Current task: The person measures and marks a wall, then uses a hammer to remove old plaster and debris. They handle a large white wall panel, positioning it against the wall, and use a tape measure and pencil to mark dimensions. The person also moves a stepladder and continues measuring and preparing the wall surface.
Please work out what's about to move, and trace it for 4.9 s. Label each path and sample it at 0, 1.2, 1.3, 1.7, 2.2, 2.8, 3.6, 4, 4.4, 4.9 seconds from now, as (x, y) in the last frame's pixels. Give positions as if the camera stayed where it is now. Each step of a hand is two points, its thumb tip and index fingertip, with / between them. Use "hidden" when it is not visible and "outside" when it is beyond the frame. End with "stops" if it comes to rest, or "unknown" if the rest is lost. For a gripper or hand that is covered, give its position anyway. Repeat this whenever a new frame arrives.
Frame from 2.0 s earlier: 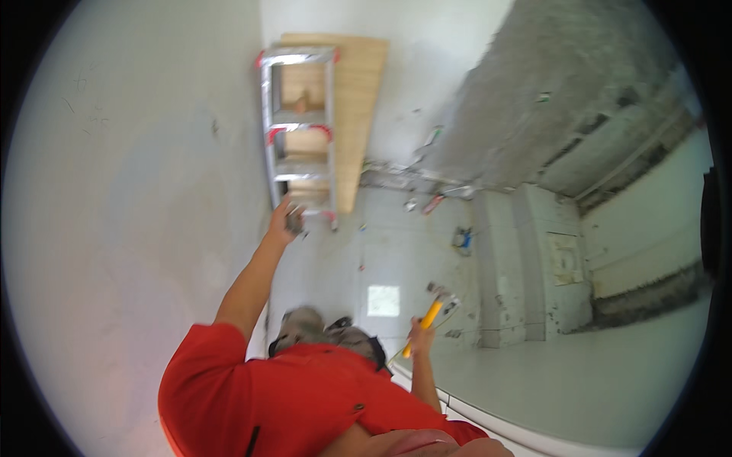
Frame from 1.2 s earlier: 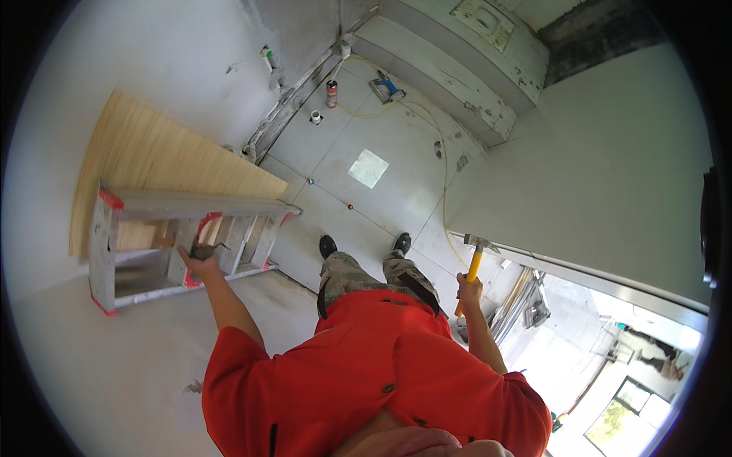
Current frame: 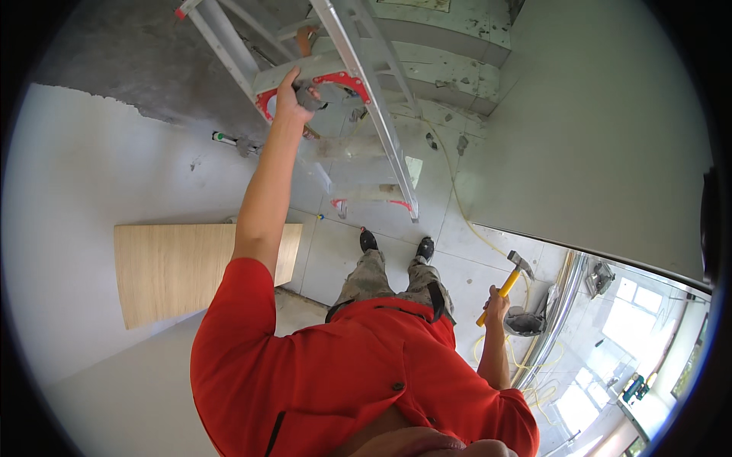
yellow-handled claw hammer: (508, 283) (411, 101) (403, 96) (407, 80) outside outside (354, 29) (343, 34) (351, 44) outside
dark tape measure: (308, 97) (310, 151) (307, 164) (315, 162) (333, 310) hidden hidden hidden hidden hidden
left hand: (297, 78)/(304, 85) (305, 121)/(304, 137) (306, 139)/(305, 153) (314, 135)/(317, 151) (337, 293)/(338, 295) (310, 319)/(315, 315) (248, 297)/(248, 302) (204, 225)/(197, 225) (200, 216)/(200, 215) unknown
right hand: (491, 294)/(490, 299) (404, 94)/(394, 99) (391, 87)/(379, 92) (396, 76)/(394, 81) outside outside (363, 30)/(364, 25) (355, 35)/(357, 30) (361, 44)/(364, 38) outside

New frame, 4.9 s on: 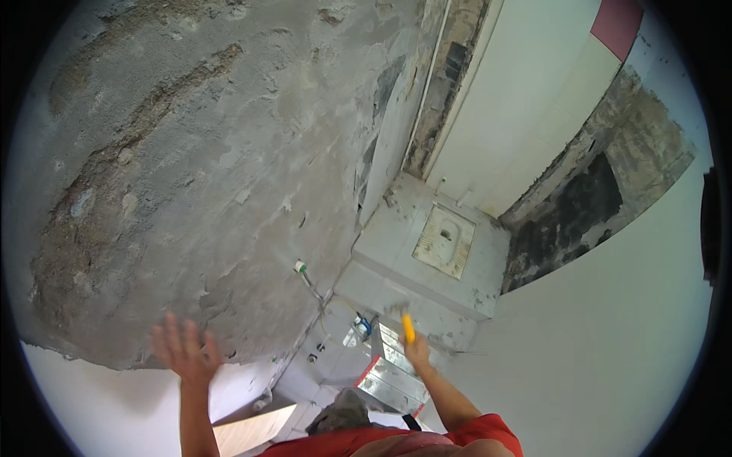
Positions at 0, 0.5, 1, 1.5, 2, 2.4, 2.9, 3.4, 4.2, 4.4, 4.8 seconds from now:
yellow-handled claw hammer: (408, 328) (499, 320) (462, 206) outside hidden hidden hidden hidden hidden hidden hidden
left hand: (205, 336)/(191, 322) (167, 282)/(136, 264) (185, 287)/(163, 267) (182, 284)/(162, 266) (178, 297)/(158, 274) (185, 301)/(162, 273) (188, 312)/(163, 281) (267, 380)/(241, 373) (322, 431)/(321, 434) (322, 436)/(322, 440) (306, 430)/(300, 432)
right hand: (401, 338)/(409, 339) (474, 328)/(473, 337) (439, 230)/(437, 231) (391, 8)/(356, 14) unknown

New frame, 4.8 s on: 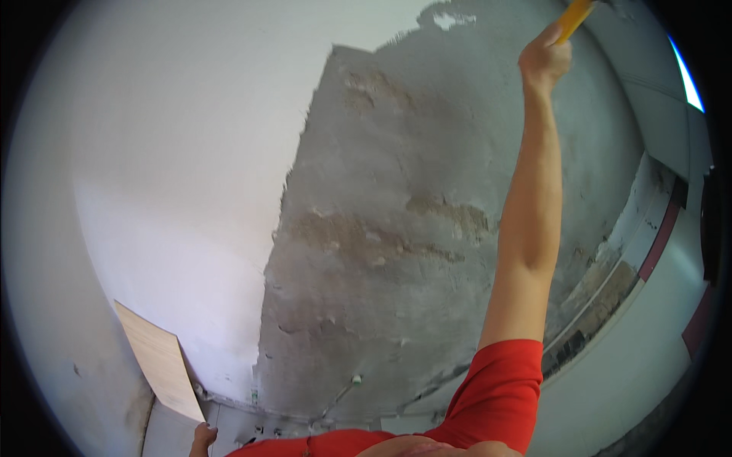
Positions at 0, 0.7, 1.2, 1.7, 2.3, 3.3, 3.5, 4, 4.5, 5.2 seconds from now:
yellow-handled claw hammer: (572, 21) (602, 144) (596, 190) (643, 158) (654, 149) (592, 126) (585, 145) (604, 218) (658, 237) (640, 226)
left hand: (217, 429)/(209, 425) (380, 261)/(391, 222) (418, 211)/(424, 170) (418, 213)/(426, 172) unknown
right hand: (536, 29)/(528, 51) (595, 150)/(586, 160) (584, 201)/(580, 200) (628, 158)/(617, 158) (632, 140)/(623, 143) (604, 128)/(598, 134) (579, 151)/(577, 161) (599, 226)/(593, 226) (647, 236)/(652, 233) (628, 220)/(630, 221)

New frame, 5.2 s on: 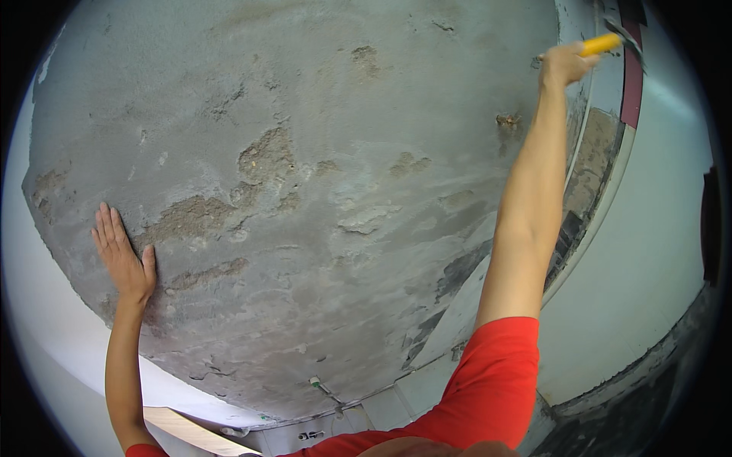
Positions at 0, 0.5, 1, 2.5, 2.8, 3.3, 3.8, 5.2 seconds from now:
yellow-handled claw hammer: (595, 46) (496, 98) (445, 281) (494, 248) (374, 383) (336, 433) (339, 277) (348, 255)
left hand: (145, 241)/(114, 207) (144, 233)/(115, 203) (143, 234)/(116, 203) (149, 234)/(116, 203) (161, 240)/(122, 199) (168, 240)/(128, 196) (164, 235)/(132, 198) (163, 231)/(130, 191)
right hand: (568, 41)/(573, 43) (486, 110)/(498, 107) (435, 297)/(444, 288) (463, 260)/(469, 267) (357, 388)/(361, 396) (314, 425)/(326, 418) (325, 291)/(342, 294) (327, 251)/(332, 254)

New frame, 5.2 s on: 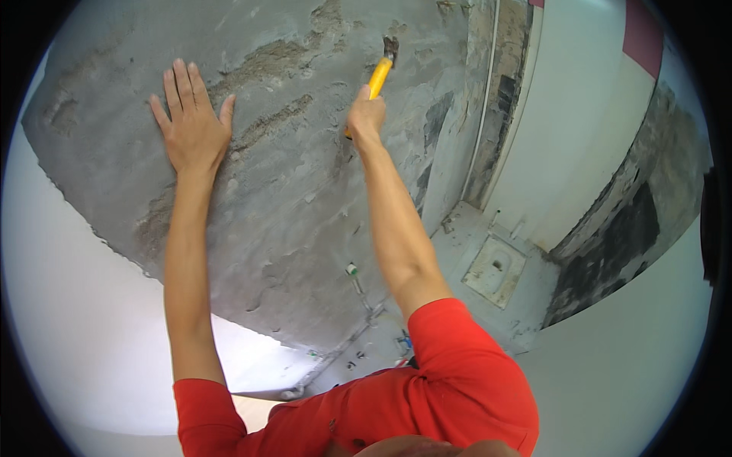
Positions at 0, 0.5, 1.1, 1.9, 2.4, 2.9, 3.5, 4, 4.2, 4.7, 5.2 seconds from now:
yellow-handled claw hammer: (377, 81) outside outside outside (416, 118) (489, 28) outside (409, 83) (491, 2) (406, 88) (399, 88)
left hand: (226, 91)/(190, 60) (229, 103)/(191, 73) (227, 103)/(190, 74) (232, 104)/(190, 69) (234, 98)/(197, 67) (228, 108)/(184, 71) (232, 105)/(189, 69) (235, 100)/(193, 65) unknown
right hand: (364, 79)/(361, 90) outside outside outside (407, 116)/(400, 129) (468, 46)/(435, 50) (543, 2)/(484, 0) (409, 84)/(391, 105) (495, 10)/(451, 27) (404, 84)/(391, 105) (406, 90)/(401, 99)

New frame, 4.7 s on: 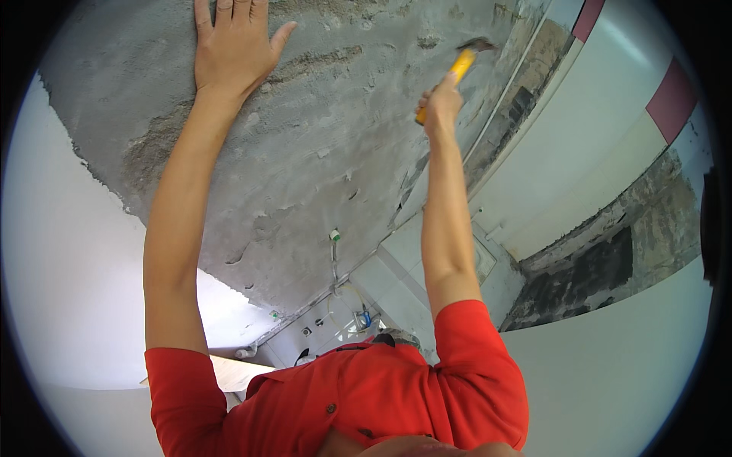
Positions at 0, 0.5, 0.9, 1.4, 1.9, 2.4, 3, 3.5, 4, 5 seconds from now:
yellow-handled claw hammer: (456, 73) (448, 70) (535, 56) (405, 76) (395, 56) (389, 37) outside (417, 156) (417, 312) (387, 371)
right hand: (457, 69)/(435, 83) (456, 74)/(445, 81) (539, 63)/(506, 66) (392, 82)/(383, 101) (382, 78)/(385, 93) (377, 55)/(385, 69) (385, 23)/(385, 38) (409, 162)/(403, 181) (407, 319)/(411, 326) (384, 377)/(396, 362)

